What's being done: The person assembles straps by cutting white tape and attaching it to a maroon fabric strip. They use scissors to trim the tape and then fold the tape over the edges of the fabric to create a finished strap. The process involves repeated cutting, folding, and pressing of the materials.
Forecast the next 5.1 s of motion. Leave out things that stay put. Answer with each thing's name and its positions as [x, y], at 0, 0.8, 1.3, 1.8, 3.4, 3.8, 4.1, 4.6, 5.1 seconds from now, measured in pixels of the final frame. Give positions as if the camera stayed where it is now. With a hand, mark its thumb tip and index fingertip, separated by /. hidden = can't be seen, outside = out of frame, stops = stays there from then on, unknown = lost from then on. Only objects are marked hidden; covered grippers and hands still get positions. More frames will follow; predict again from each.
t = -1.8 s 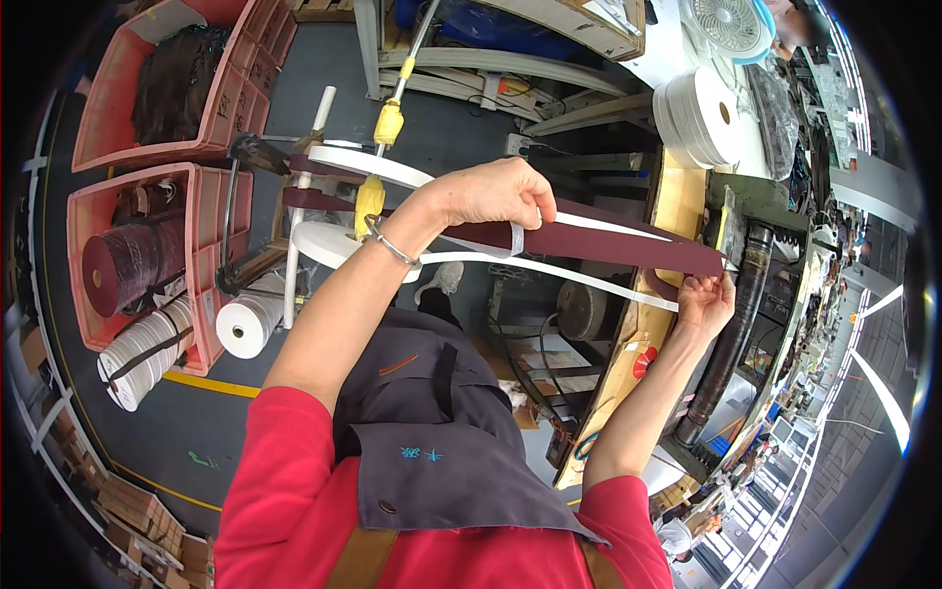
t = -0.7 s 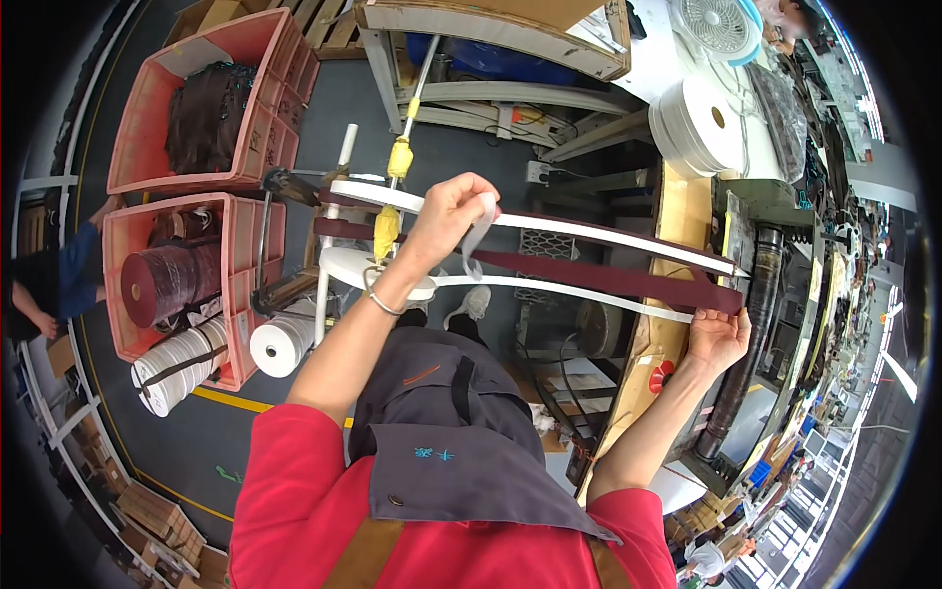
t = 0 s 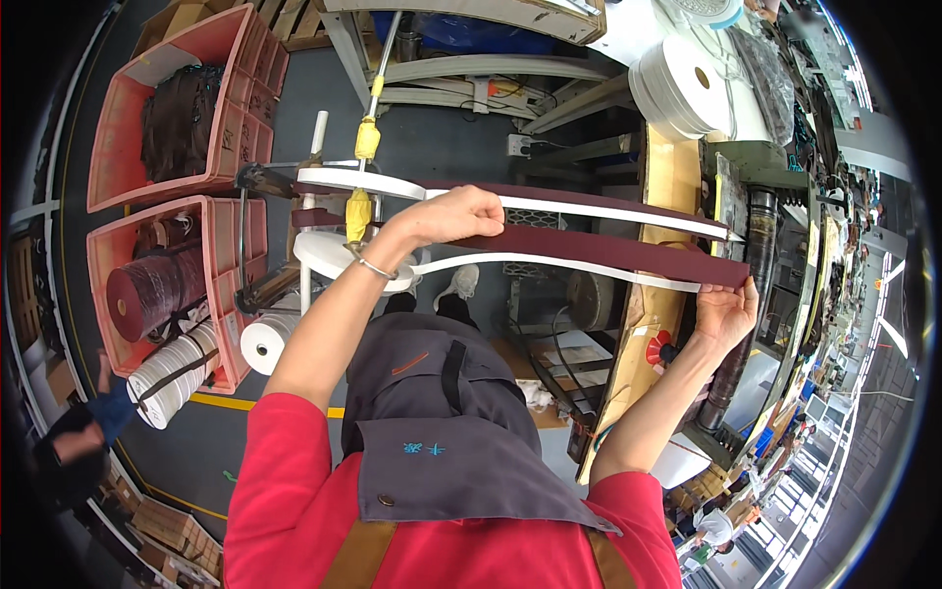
maroon fabric strip: [589, 247] [568, 249] [548, 255] [524, 239] [579, 249] [555, 244] [569, 245] stops
translucent white backing strip: [434, 225] [409, 252] [410, 265] [444, 260] [481, 256] [448, 239] [468, 249] [462, 266] [466, 279]
left hand: [498, 231]/[496, 231] [485, 235]/[481, 236] [512, 229]/[504, 234] [493, 245]/[496, 241] [498, 246]/[511, 241] [492, 239]/[521, 216] [482, 243]/[505, 227] [476, 247]/[500, 234] [462, 243]/[471, 235]
right hand: [750, 282]/[746, 270] [761, 277]/[755, 271] [639, 263]/[655, 258] [574, 238]/[560, 241] [704, 257]/[700, 254] [685, 250]/[680, 247] [688, 254]/[683, 254] [699, 266]/[697, 261] [668, 261]/[664, 262]

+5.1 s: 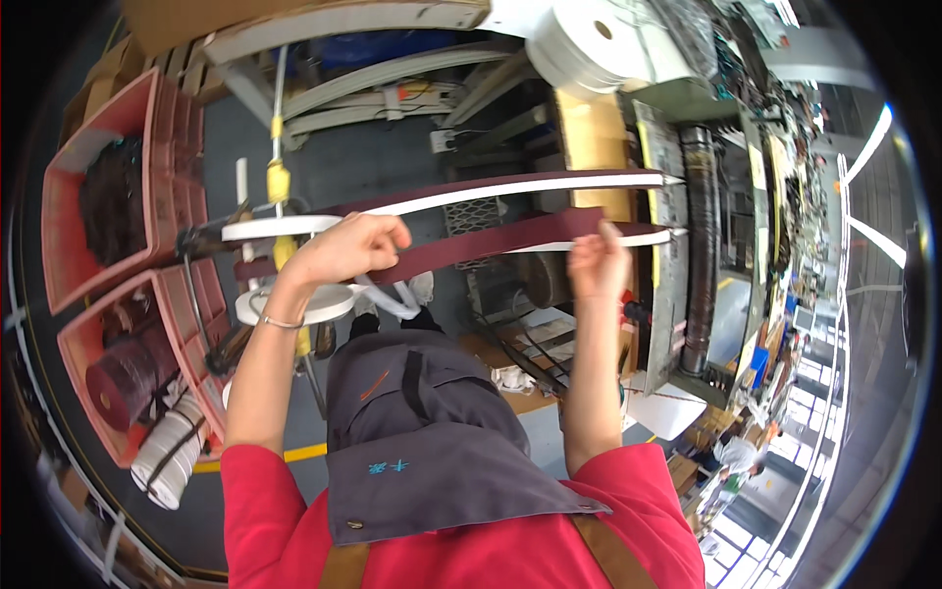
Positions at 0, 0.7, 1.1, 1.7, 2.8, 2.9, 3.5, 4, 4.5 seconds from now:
maroon fabric strip: [493, 241] [540, 220] [630, 222] [638, 230] [595, 229] stops
white tape strip: [545, 247] [545, 247] [605, 245] [641, 268] [532, 315] [527, 312] [517, 320] [517, 313] [510, 265]
translucent white backing strip: [389, 300] [375, 288] [416, 238] [416, 238] [395, 297] [396, 296] [373, 284] [381, 284] [401, 304]
left hand: [390, 260]/[398, 249] [405, 254]/[403, 244] [547, 228]/[548, 215] [540, 218]/[546, 218] [409, 279]/[364, 274] [397, 294]/[364, 286] [397, 241]/[379, 257] [396, 285]/[383, 283] [402, 297]/[388, 275]
right hand: [607, 223]/[603, 225] [533, 254]/[538, 246] [590, 256]/[588, 254] [586, 266]/[586, 251] [456, 341]/[430, 333] [451, 338]/[424, 327] [438, 367]/[417, 353] [472, 336]/[448, 328] [514, 254]/[487, 248]

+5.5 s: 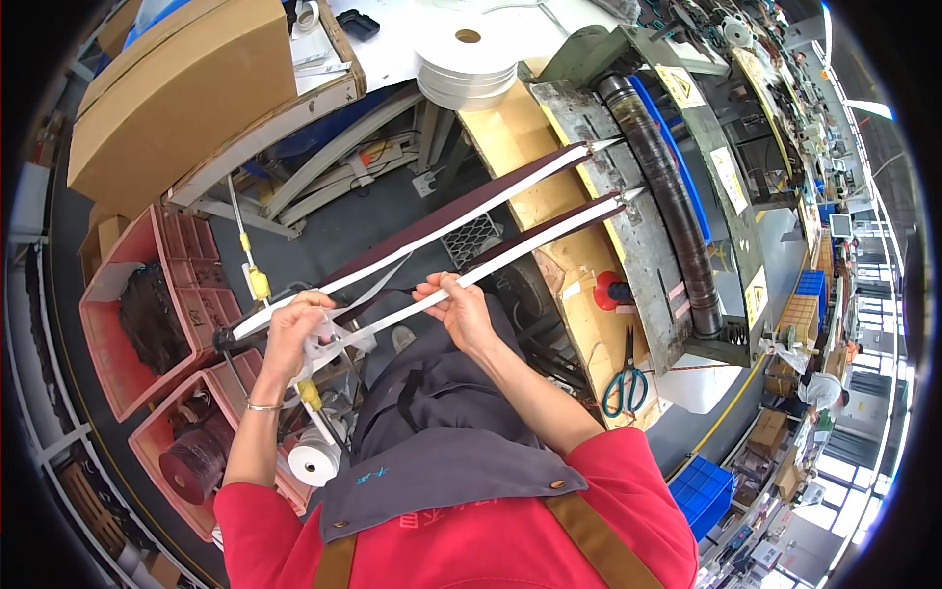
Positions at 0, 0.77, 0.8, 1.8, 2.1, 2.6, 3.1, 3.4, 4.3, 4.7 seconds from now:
white tape strip: [471, 277] [442, 288] stops
translucent white backing strip: [331, 321] [278, 352] [274, 357] [297, 406] [304, 431] [342, 427] [278, 355] [294, 371] [384, 308] [384, 311]
left hand: [318, 311]/[317, 326] [276, 308]/[277, 335] [274, 311]/[275, 337] [219, 416]/[231, 418] [228, 415]/[240, 423] [292, 416]/[304, 409] [263, 380]/[281, 391] [274, 401]/[293, 418] [354, 332]/[358, 323] [360, 319]/[367, 299]
right hand: [444, 276]/[431, 280] [398, 280]/[397, 250] [387, 278]/[386, 258] [320, 396]/[324, 386] [341, 421]/[339, 410] [355, 447]/[351, 436] [403, 368]/[396, 350] [370, 334]/[365, 329] [374, 295]/[370, 299] [385, 273]/[369, 295]

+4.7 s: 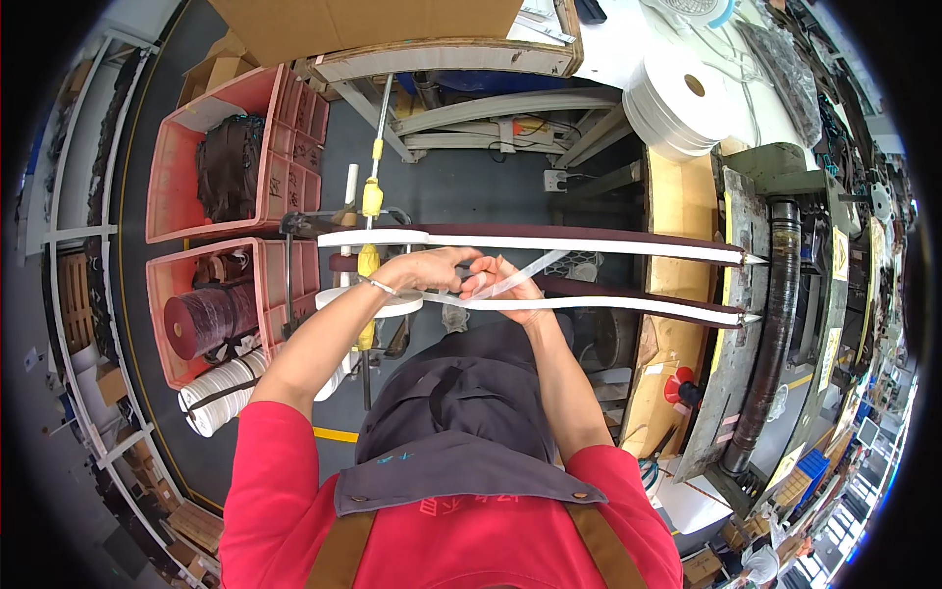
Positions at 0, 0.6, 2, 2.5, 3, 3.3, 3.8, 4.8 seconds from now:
translucent white backing strip: [486, 293] [457, 288] [384, 275] [393, 292] [314, 339] [359, 312] [410, 320] [407, 307]
left hand: [454, 284]/[468, 269] [439, 264]/[421, 284] [389, 229]/[361, 205] [407, 301]/[424, 300] [299, 232]/[296, 276] [349, 249]/[362, 265] [410, 282]/[408, 316] [397, 330]/[386, 314]
right hand: [504, 257]/[476, 268] [537, 312]/[537, 296] [341, 323]/[335, 303] [388, 240]/[373, 249] [410, 313]/[406, 252] [419, 311]/[407, 286] [399, 387]/[388, 379] [449, 310]/[439, 287]

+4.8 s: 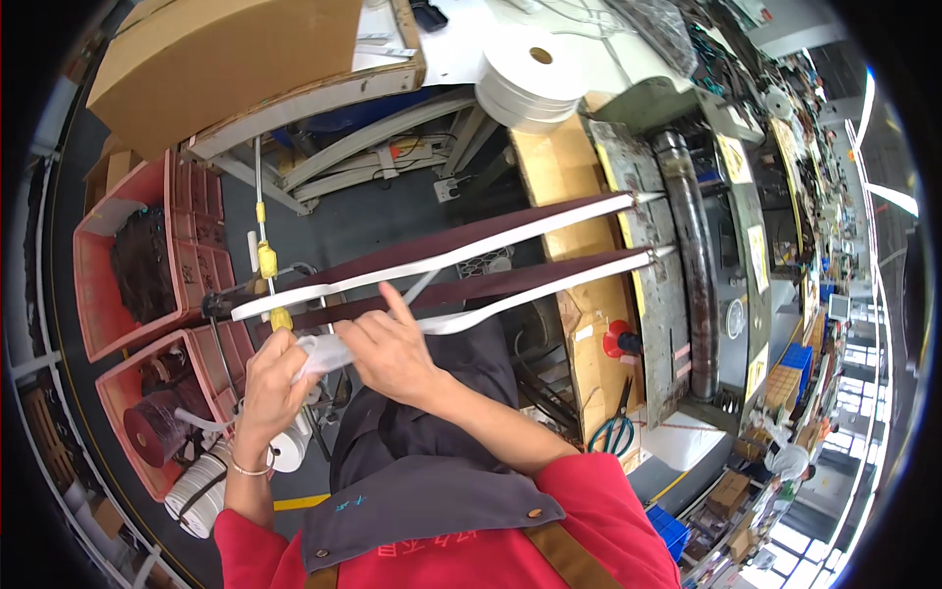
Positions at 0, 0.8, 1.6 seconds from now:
translucent white backing strip: [321, 353] [353, 392] [315, 374]
left hand: [319, 378]/[305, 366] [344, 410]/[332, 396] [302, 406]/[280, 398]
right hand: [361, 345]/[343, 326] [377, 362]/[363, 345] [335, 343]/[324, 325]

